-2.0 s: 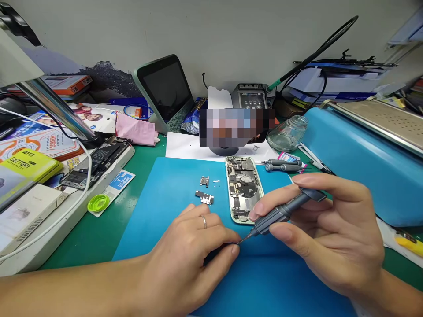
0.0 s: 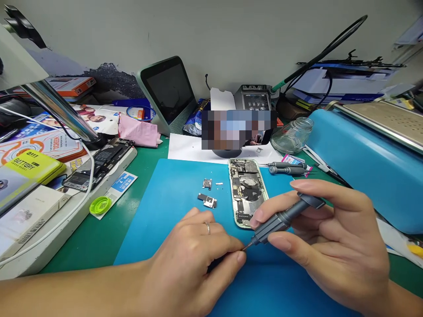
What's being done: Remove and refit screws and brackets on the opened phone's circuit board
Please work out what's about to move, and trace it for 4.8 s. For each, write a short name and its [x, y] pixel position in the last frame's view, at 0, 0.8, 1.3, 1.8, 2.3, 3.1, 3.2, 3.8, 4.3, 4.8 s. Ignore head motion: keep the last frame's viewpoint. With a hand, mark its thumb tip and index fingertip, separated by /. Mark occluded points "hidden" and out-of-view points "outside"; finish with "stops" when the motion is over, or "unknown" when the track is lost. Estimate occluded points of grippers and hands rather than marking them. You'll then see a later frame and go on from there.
dark grey precision screwdriver: [283, 219] [275, 226] [288, 191] [265, 194] [263, 195] [261, 193] [260, 193] [252, 199] stops
left hand: [240, 253]/[243, 265] [244, 255]/[248, 252] [235, 268]/[251, 231] [241, 269]/[247, 223] [239, 268]/[247, 224] [238, 268]/[246, 224] [237, 267]/[246, 224] [239, 268]/[246, 224] [238, 268]/[247, 225] [235, 267]/[248, 223]
right hand: [274, 233]/[298, 186] [264, 240]/[286, 192] [270, 199]/[300, 164] [254, 204]/[266, 171] [252, 205]/[268, 171] [250, 204]/[260, 169] [251, 204]/[261, 169] [256, 209]/[258, 178] [259, 207]/[249, 173] [259, 203]/[245, 176]

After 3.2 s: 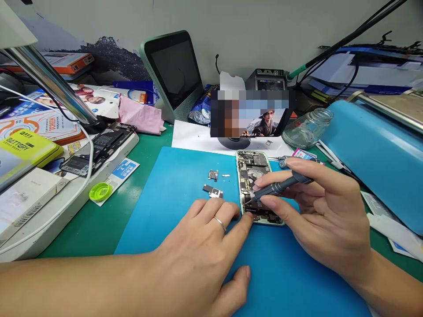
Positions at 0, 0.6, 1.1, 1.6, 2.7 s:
dark grey precision screwdriver: [278, 187] [269, 193] stops
right hand: [263, 198]/[286, 159] [269, 204]/[285, 169] [275, 201]/[273, 163] [276, 198]/[272, 166] [275, 197]/[265, 171]

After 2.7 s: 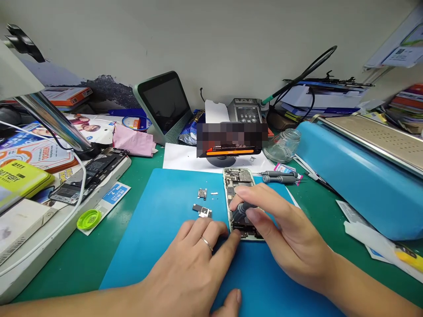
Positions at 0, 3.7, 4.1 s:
dark grey precision screwdriver: [242, 212] [288, 187] [296, 186]
left hand: [226, 280]/[241, 232] [238, 278]/[242, 242] [236, 280]/[240, 235]
right hand: [250, 213]/[233, 192] [289, 160]/[279, 177] [311, 157]/[289, 166]

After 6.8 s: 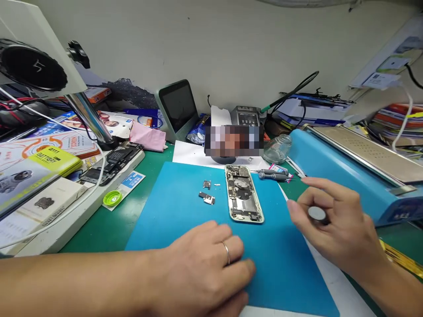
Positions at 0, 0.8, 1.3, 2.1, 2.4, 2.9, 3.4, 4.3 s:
dark grey precision screwdriver: [316, 214] [295, 204] stops
black and silver phone bracket: [207, 198] [207, 198] [213, 196] [251, 212] [252, 213] [254, 214] [253, 210] [255, 214]
left hand: [248, 288]/[247, 269] [251, 290]/[238, 280] [251, 286]/[234, 277] [242, 276]/[253, 220] [244, 275]/[255, 223] [255, 266]/[257, 217] [255, 248]/[254, 211] [254, 255]/[260, 217]
right hand: [291, 197]/[299, 179] [215, 201]/[219, 199] [217, 196]/[215, 196] [254, 214]/[251, 215] [257, 216]/[253, 214] [257, 215]/[255, 214] [259, 214]/[254, 210] [264, 217]/[253, 214]

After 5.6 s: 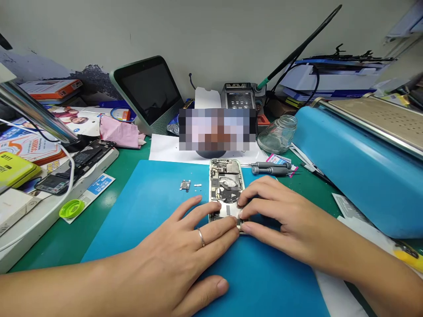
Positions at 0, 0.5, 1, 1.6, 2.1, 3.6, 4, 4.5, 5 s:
light grey precision screwdriver: [271, 171] [271, 171] [271, 171] [276, 180] [278, 180] [269, 191] stops
left hand: [224, 276]/[250, 229] [225, 276]/[256, 235] [224, 275]/[256, 234] [222, 276]/[247, 232] [221, 276]/[249, 233] [224, 283]/[241, 228] stops
right hand: [241, 221]/[240, 223] [391, 132]/[320, 143] [314, 146]/[273, 159] [276, 181]/[271, 182] [275, 181]/[270, 183] [256, 190]/[260, 191] [257, 192]/[261, 194] [259, 189]/[261, 190] [259, 192]/[261, 195]

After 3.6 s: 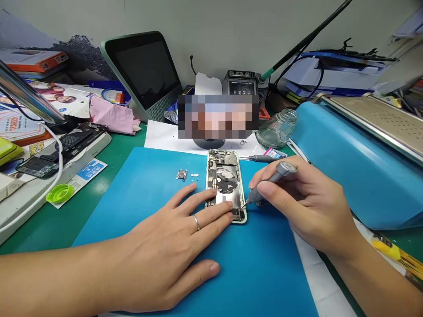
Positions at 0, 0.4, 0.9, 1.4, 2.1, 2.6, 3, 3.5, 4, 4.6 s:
light grey precision screwdriver: [269, 183] [270, 183] [268, 182] [270, 185] [268, 186] [280, 173] [316, 173] [251, 214] stops
left hand: [219, 267]/[238, 217] [220, 266]/[239, 217] [218, 266]/[239, 219] [216, 264]/[240, 218] [224, 261]/[238, 219] [223, 261]/[239, 217] [218, 266]/[239, 217] [216, 261]/[243, 216] stops
right hand: [256, 181]/[260, 182] [257, 183]/[262, 186] [260, 180]/[261, 182] [259, 183]/[261, 186] [258, 182]/[259, 186] [269, 172]/[272, 153] [294, 170]/[288, 163] [243, 211]/[239, 214] [243, 210]/[237, 215] [246, 207]/[237, 212]

